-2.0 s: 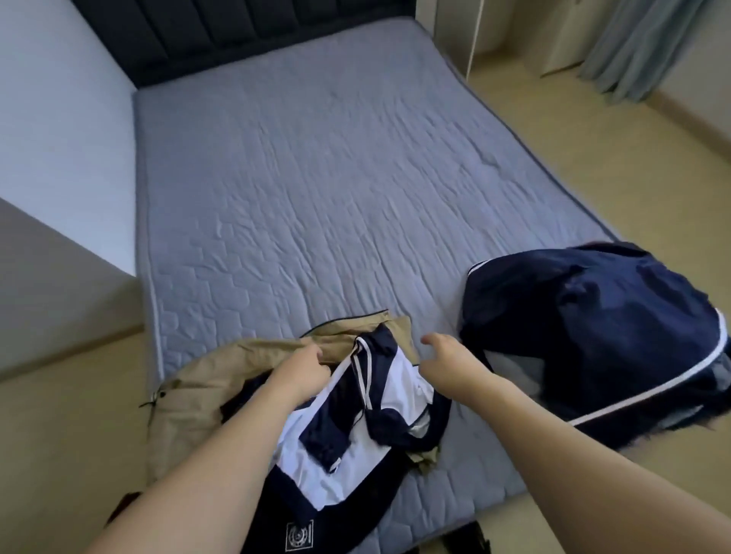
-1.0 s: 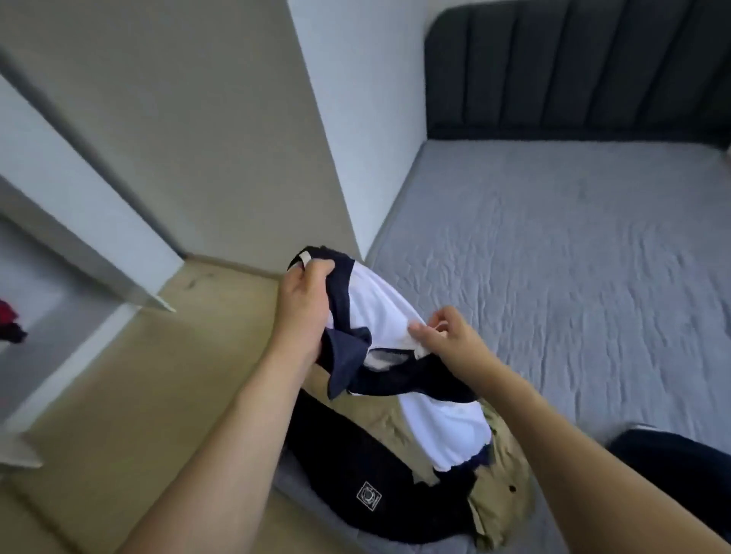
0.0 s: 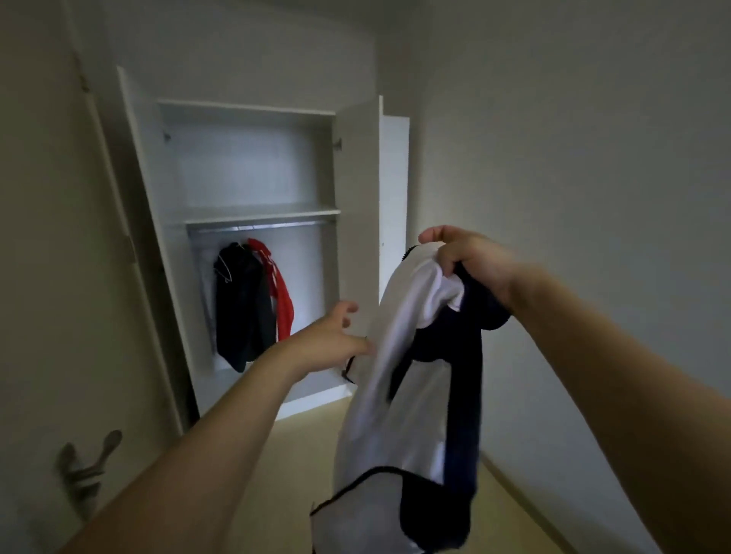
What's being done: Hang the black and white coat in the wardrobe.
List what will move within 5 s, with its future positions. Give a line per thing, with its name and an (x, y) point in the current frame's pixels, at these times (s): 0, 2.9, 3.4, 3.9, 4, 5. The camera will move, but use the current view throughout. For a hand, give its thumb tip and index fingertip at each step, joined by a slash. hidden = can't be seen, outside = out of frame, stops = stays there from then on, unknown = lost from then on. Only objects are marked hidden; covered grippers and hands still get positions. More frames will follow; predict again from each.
black and white coat: (411, 394) (266, 262) (289, 275) (310, 275) (311, 275) (321, 253)
white wire hanger: hidden hidden hidden (281, 228) (287, 226) (302, 216)
left hand: (378, 344)/(366, 310) (226, 247)/(227, 249) unknown
right hand: (442, 272)/(417, 247) (268, 235)/(264, 236) (286, 229)/(294, 235) (298, 230)/(305, 236) (298, 230)/(304, 234) (301, 200)/(313, 209)

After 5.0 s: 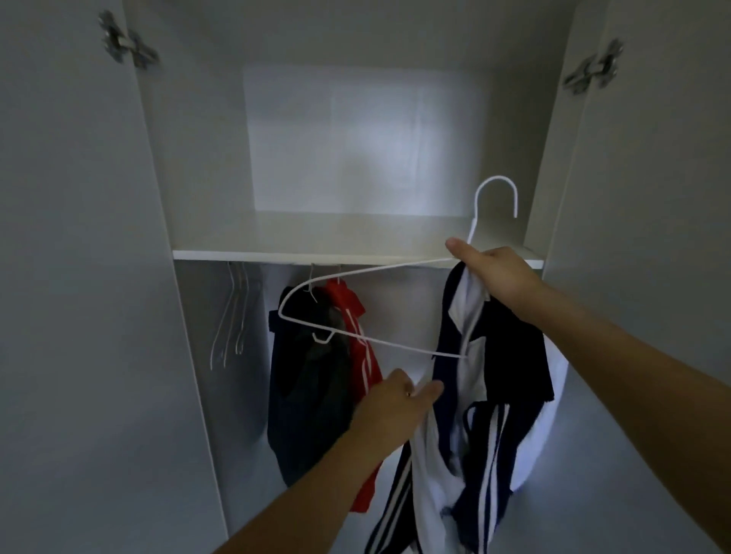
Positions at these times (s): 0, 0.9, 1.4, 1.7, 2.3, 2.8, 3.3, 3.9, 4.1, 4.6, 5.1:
black and white coat: (480, 411) (476, 422) (445, 390) (454, 401) (455, 392) (454, 398) (447, 430) (435, 459) (437, 439) (438, 461) (441, 458)
white wire hanger: (440, 291) (504, 293) (461, 273) (477, 237) (474, 232) (510, 245) (521, 295) (476, 354) (527, 345) (493, 368) (482, 366)
left hand: (441, 384)/(417, 396) (393, 331)/(395, 341) (408, 297)/(416, 267) (448, 350)/(455, 306) (435, 442)/(403, 386) (437, 414)/(437, 416) (354, 373)/(359, 377) (417, 355)/(416, 340) (373, 405)/(370, 409) (407, 348)/(416, 347) (428, 349)/(428, 343)
right hand: (447, 239)/(484, 273) (516, 262)/(536, 305) (465, 251)/(484, 286) (449, 245)/(442, 274) (454, 255)/(457, 257) (474, 242)/(475, 259) (502, 310)/(499, 308) (439, 378)/(443, 373) (481, 367)/(489, 363) (449, 400)/(450, 351) (446, 387)/(449, 386)

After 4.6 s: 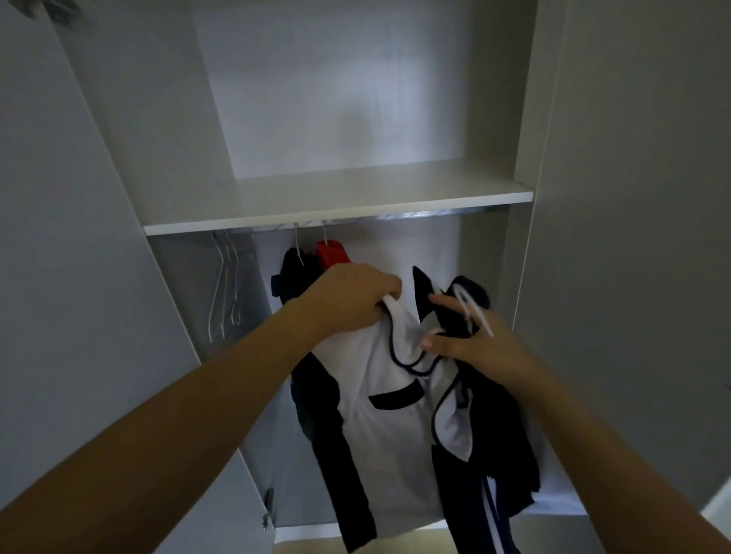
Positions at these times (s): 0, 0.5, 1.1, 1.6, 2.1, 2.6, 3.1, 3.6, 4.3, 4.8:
black and white coat: (417, 406) (422, 402) (447, 411) (441, 412) (445, 425) (437, 426) (450, 463) (453, 478) (457, 487) (454, 489)
white wire hanger: (466, 308) (460, 308) (479, 319) (475, 345) (508, 352) (473, 355) (485, 377) (482, 385) (476, 398) (479, 396)
left hand: (382, 298)/(393, 297) (403, 297)/(403, 291) (386, 339)/(389, 346) (418, 297)/(412, 322) (395, 324)/(418, 326) (405, 333)/(422, 342) (419, 363)/(426, 357) (420, 370)/(435, 371) (429, 384)/(443, 382) (427, 396)/(442, 392)
right hand: (421, 345)/(424, 297) (425, 333)/(428, 332) (445, 343)/(457, 346) (443, 362)/(458, 363) (466, 364)/(469, 334) (446, 351)/(444, 377) (460, 374)/(441, 390) (458, 385)/(448, 402) (447, 413)/(439, 421) (449, 406)/(438, 412)

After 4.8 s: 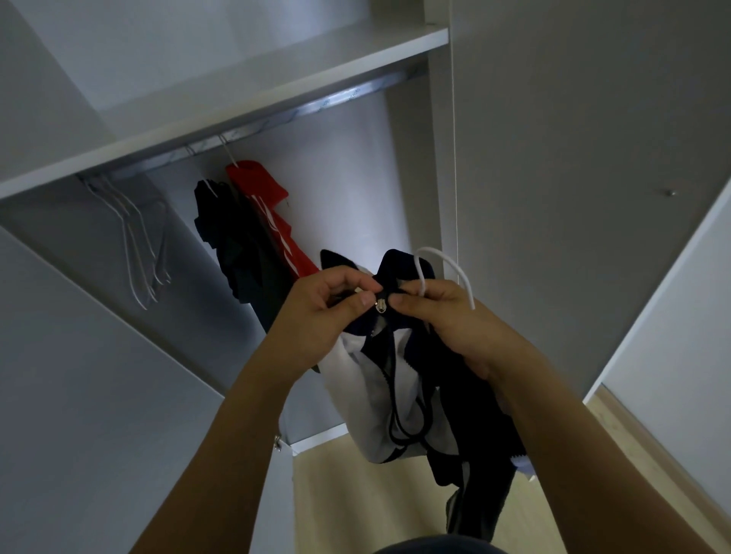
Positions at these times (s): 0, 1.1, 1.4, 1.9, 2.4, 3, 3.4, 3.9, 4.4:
black and white coat: (411, 377) (428, 357) (415, 361) (414, 365) (413, 363) (424, 371) (440, 365) (458, 349) (445, 348)
white wire hanger: (421, 280) (446, 228) (466, 254) (433, 276) (431, 280) (437, 276) (472, 240) (447, 213) (477, 184)
left hand: (366, 296)/(379, 287) (378, 282)/(386, 306) (338, 269)/(358, 291) (348, 258)/(365, 291) (357, 253)/(380, 279) (340, 268)/(353, 293) (373, 296)/(359, 279) (408, 294)/(406, 299) (376, 314)/(355, 328)
right hand: (392, 299)/(383, 309) (398, 245)/(402, 250) (447, 285)/(424, 274) (421, 295)/(400, 292) (401, 296)/(388, 299) (416, 293)/(422, 309) (434, 260)/(437, 273) (423, 233)/(422, 245) (450, 204)/(450, 217)

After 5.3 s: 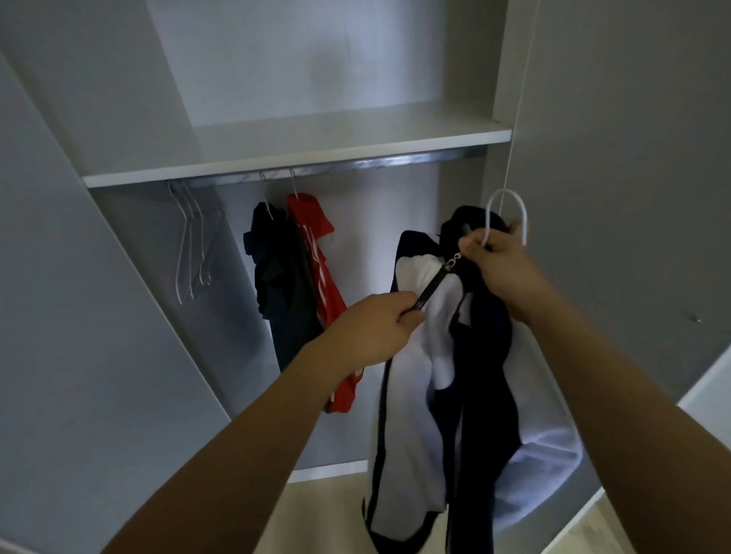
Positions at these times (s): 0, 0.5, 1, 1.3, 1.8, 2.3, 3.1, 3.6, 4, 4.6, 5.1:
black and white coat: (463, 377) (457, 372) (449, 385) (450, 381) (446, 394) (444, 384) (452, 397) (434, 388) (440, 382) (432, 371) (394, 371)
white wire hanger: (488, 228) (470, 226) (464, 230) (482, 220) (474, 240) (461, 252) (450, 269) (483, 259) (461, 246) (461, 257) (393, 257)
left hand: (421, 310)/(408, 326) (415, 313)/(406, 331) (419, 290)/(409, 314) (400, 284)/(396, 301) (388, 301)/(408, 291) (382, 293)/(377, 290) (394, 300)/(378, 303) (373, 320)/(387, 321) (379, 349)/(377, 357) (382, 274)/(380, 291) (322, 303)/(318, 317)
right hand: (460, 239)/(458, 251) (442, 238)/(443, 247) (436, 241)/(438, 256) (450, 220)/(443, 249) (423, 236)/(440, 279) (423, 274)/(422, 272) (417, 299)/(411, 301) (441, 271)/(438, 269) (435, 257)/(436, 263) (442, 278)/(459, 232) (422, 265)/(428, 277)

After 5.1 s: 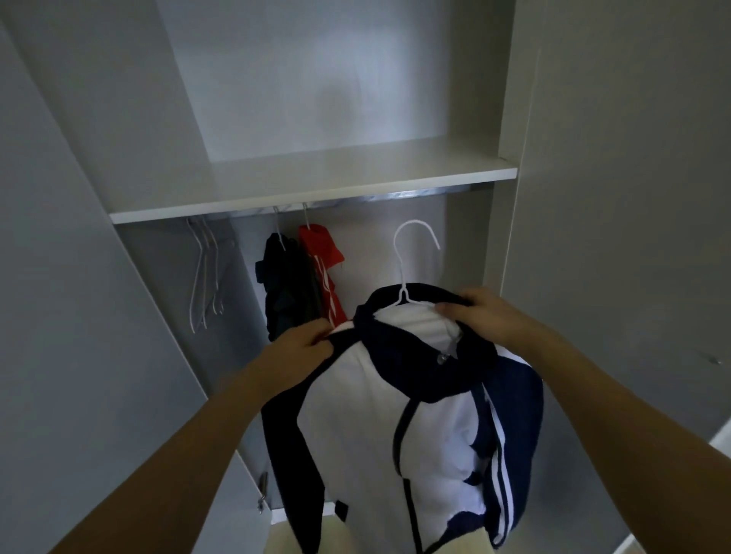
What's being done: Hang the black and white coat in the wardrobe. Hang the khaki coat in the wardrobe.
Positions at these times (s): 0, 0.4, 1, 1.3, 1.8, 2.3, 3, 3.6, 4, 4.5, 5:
black and white coat: (405, 411) (376, 403) (383, 326) (377, 301) (366, 295) (360, 285) (360, 285) hidden hidden hidden hidden
white wire hanger: (404, 297) (370, 291) (365, 260) (355, 234) (344, 221) (343, 215) hidden hidden hidden hidden hidden
left hand: (333, 340)/(329, 353) (319, 361)/(307, 370) (368, 310)/(361, 318) (357, 275)/(356, 281) (351, 264)/(347, 269) (396, 302)/(389, 295) outside unknown
right hand: (433, 302)/(438, 314) (400, 282)/(412, 295) (410, 273)/(402, 277) (384, 252)/(377, 250) (385, 257)/(380, 255) (446, 303)/(448, 283) unknown

